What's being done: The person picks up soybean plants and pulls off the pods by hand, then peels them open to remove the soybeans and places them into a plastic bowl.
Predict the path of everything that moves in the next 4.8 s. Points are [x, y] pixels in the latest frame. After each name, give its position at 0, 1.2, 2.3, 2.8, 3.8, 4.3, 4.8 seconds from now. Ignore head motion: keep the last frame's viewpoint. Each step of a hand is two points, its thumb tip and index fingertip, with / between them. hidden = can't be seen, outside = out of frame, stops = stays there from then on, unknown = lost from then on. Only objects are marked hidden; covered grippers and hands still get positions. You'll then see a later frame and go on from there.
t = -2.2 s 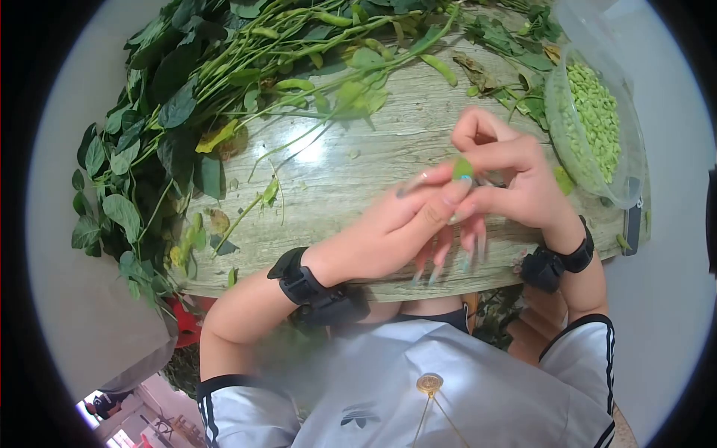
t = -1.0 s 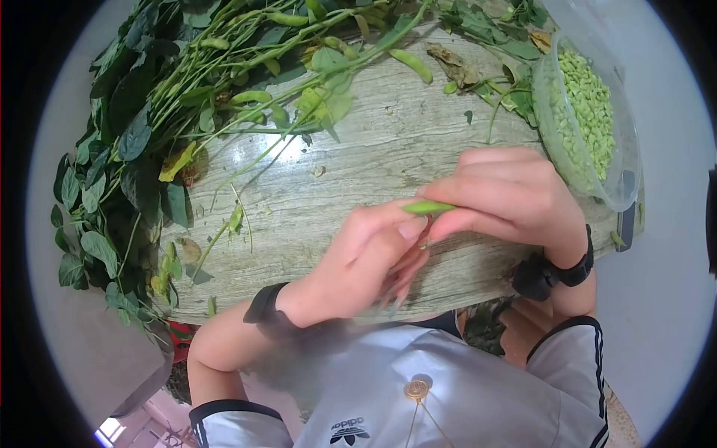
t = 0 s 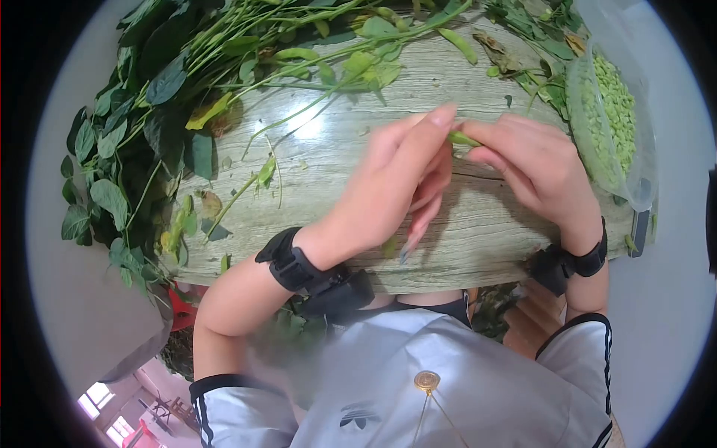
green soybean pod: [463, 139] [474, 140] [471, 121] [454, 122] [503, 89] [452, 134] [441, 95]
left hand: [439, 107]/[441, 171] [474, 158]/[457, 157] [455, 104]/[454, 154] [462, 130]/[458, 181] [433, 102]/[435, 144] [402, 83]/[453, 90] [423, 98]/[456, 138]
right hand: [470, 162]/[470, 132] [485, 110]/[485, 165] [487, 118]/[476, 128] [474, 125]/[455, 148] [522, 84]/[510, 113] [466, 158]/[483, 157] [449, 165]/[449, 153]

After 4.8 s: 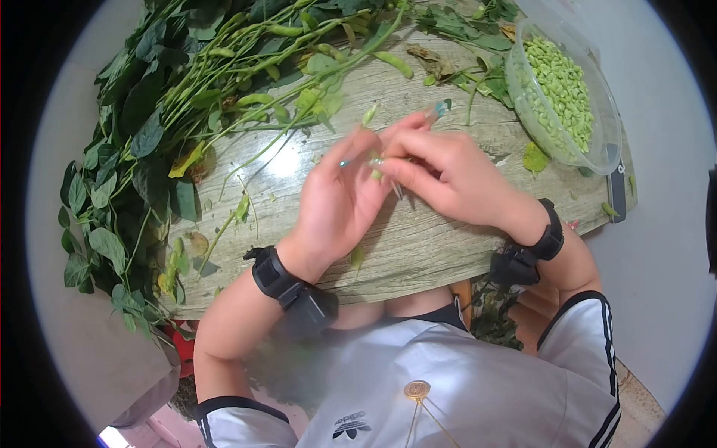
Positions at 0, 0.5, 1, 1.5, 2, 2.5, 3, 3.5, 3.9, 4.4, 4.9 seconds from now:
green soybean pod: [371, 114] [371, 116] [384, 120] [393, 126] [394, 133] [396, 132] [347, 90] [384, 128] hidden hidden hidden
left hand: [355, 121]/[387, 149] [361, 120]/[402, 143] [370, 129]/[382, 157] [378, 131]/[396, 161] [388, 135]/[405, 155] [385, 125]/[410, 155] [324, 111]/[352, 139] [361, 147]/[384, 162] [182, 197]/[166, 157] unknown
right hand: [390, 174]/[390, 164] [392, 169]/[381, 155] [428, 98]/[423, 102] [404, 114]/[404, 116] [404, 131]/[385, 124] [409, 132]/[393, 120] [373, 152]/[354, 170] [386, 172]/[363, 184] [614, 58]/[574, 53] [503, 60]/[498, 44] [391, 67]/[408, 38]

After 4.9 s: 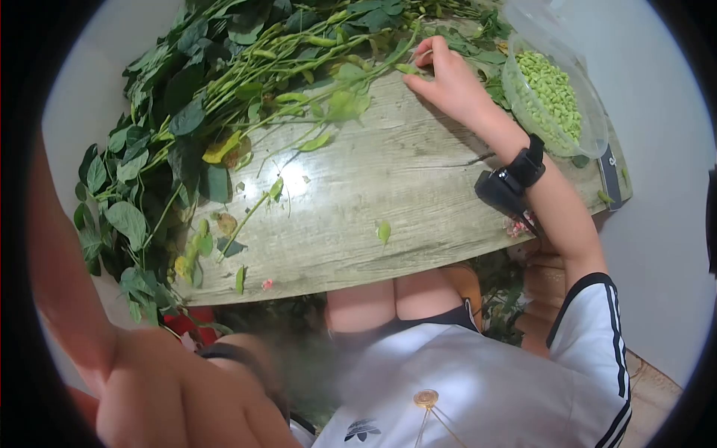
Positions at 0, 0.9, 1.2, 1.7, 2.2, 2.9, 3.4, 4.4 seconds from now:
green soybean pod: [408, 69] [411, 72] [407, 78] [414, 93] [404, 109] stops
left hand: [96, 402]/[85, 359] [189, 178]/[295, 99] [376, 101]/[392, 66] [377, 102]/[386, 70] [386, 100]/[389, 137] [378, 99]/[380, 143] [372, 103]/[368, 131] [381, 96]/[396, 128]
right hand: [410, 75]/[422, 52] [419, 76]/[426, 53] [409, 85]/[419, 60] [418, 98]/[420, 81] [417, 114]/[416, 79] [411, 127]/[408, 109] [411, 125]/[408, 109] [411, 100]/[409, 138]

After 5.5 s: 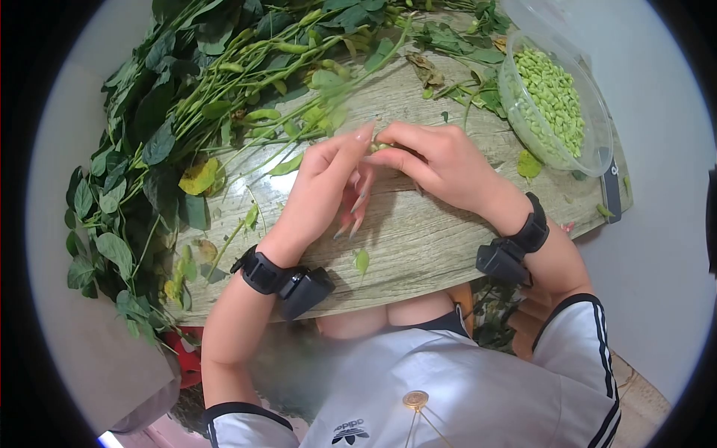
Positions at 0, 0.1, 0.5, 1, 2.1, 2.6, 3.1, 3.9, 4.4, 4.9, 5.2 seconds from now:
green soybean pod: [381, 146] [383, 145] [396, 148] [395, 150] [376, 149] [363, 135] [370, 144] [394, 140] [383, 142] [377, 141] [379, 134]
left hand: [365, 131]/[377, 165] [362, 131]/[375, 160] [362, 133]/[377, 167] [366, 148]/[375, 189] [361, 141]/[363, 176] [339, 121]/[347, 171] [342, 121]/[359, 172] [372, 139]/[384, 156] [373, 139]/[375, 158] [355, 134]/[372, 157] [344, 126]/[360, 149]
right hand: [381, 159]/[384, 147] [381, 158]/[380, 152] [380, 160]/[378, 150] [381, 163]/[369, 170] [383, 156]/[373, 175] [402, 162]/[403, 177] [474, 98]/[488, 62] [405, 115]/[399, 146] [377, 172]/[414, 154] [402, 124]/[395, 169] [538, 51]/[491, 79]

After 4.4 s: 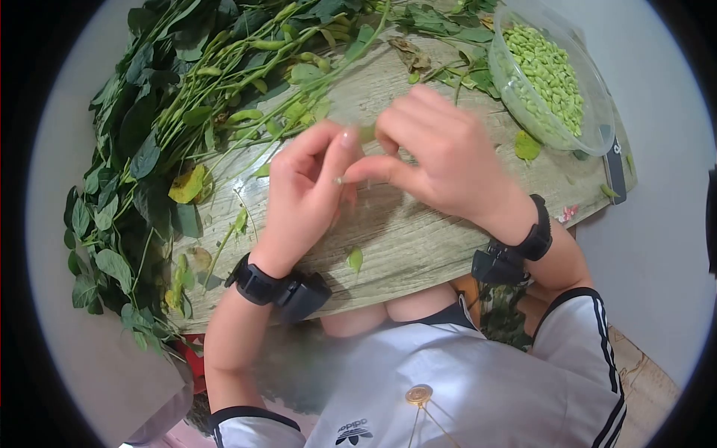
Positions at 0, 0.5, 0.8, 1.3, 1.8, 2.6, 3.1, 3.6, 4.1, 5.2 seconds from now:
green soybean pod: [363, 133] [356, 133] [359, 124] [392, 170] [347, 96] [576, 270] [505, 209] [472, 159] [427, 172] [493, 214]
left hand: [351, 131]/[357, 151] [332, 127]/[353, 150] [320, 120]/[341, 143] [376, 167]/[381, 183] [276, 102]/[295, 93] [282, 105]/[303, 100] [279, 104]/[301, 96] [283, 105]/[307, 99] [284, 105]/[307, 99] [287, 105]/[312, 104]
right hand: [358, 166]/[398, 143] [379, 112]/[378, 161] [524, 20]/[475, 55] [405, 181]/[405, 171] [377, 109]/[361, 98] [593, 297]/[584, 276] [529, 222]/[529, 216] [493, 174]/[493, 154] [453, 181]/[448, 168] [515, 222]/[514, 214]

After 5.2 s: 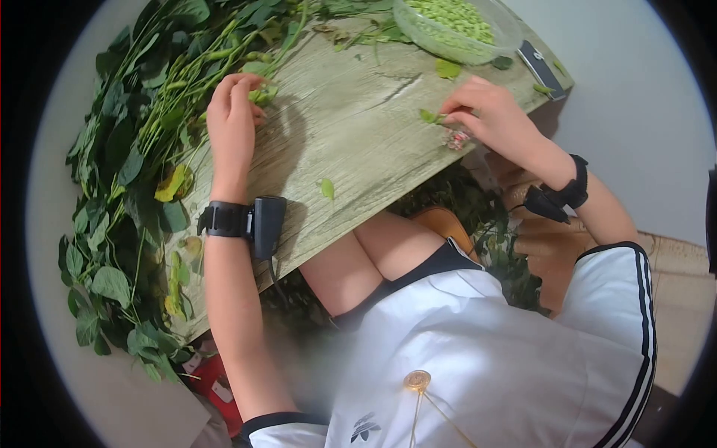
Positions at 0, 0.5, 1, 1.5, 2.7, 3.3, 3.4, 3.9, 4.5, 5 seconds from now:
green soybean pod: hidden hidden hidden [235, 49] [300, 49] [287, 61] [288, 64] [301, 78] [300, 81] [299, 84]
leafy soybean stalk: [236, 66] [236, 66] [236, 66] hidden [241, 82] [261, 73] stops
left hand: [245, 79]/[263, 78] [240, 79]/[245, 73] [240, 90]/[236, 75] [247, 94]/[231, 54] [246, 98]/[237, 62] [268, 70]/[291, 88] [269, 73]/[288, 97] [273, 76]/[294, 98] [282, 93]/[300, 107] [283, 92]/[306, 100]
right hand: [452, 117]/[447, 109] [545, 143]/[532, 126] [253, 57]/[266, 44] [247, 56]/[253, 50] [296, 32]/[303, 43] [304, 45]/[293, 49] [313, 28]/[303, 18] [321, 83]/[302, 63] [323, 81]/[305, 62] [317, 86]/[303, 71]

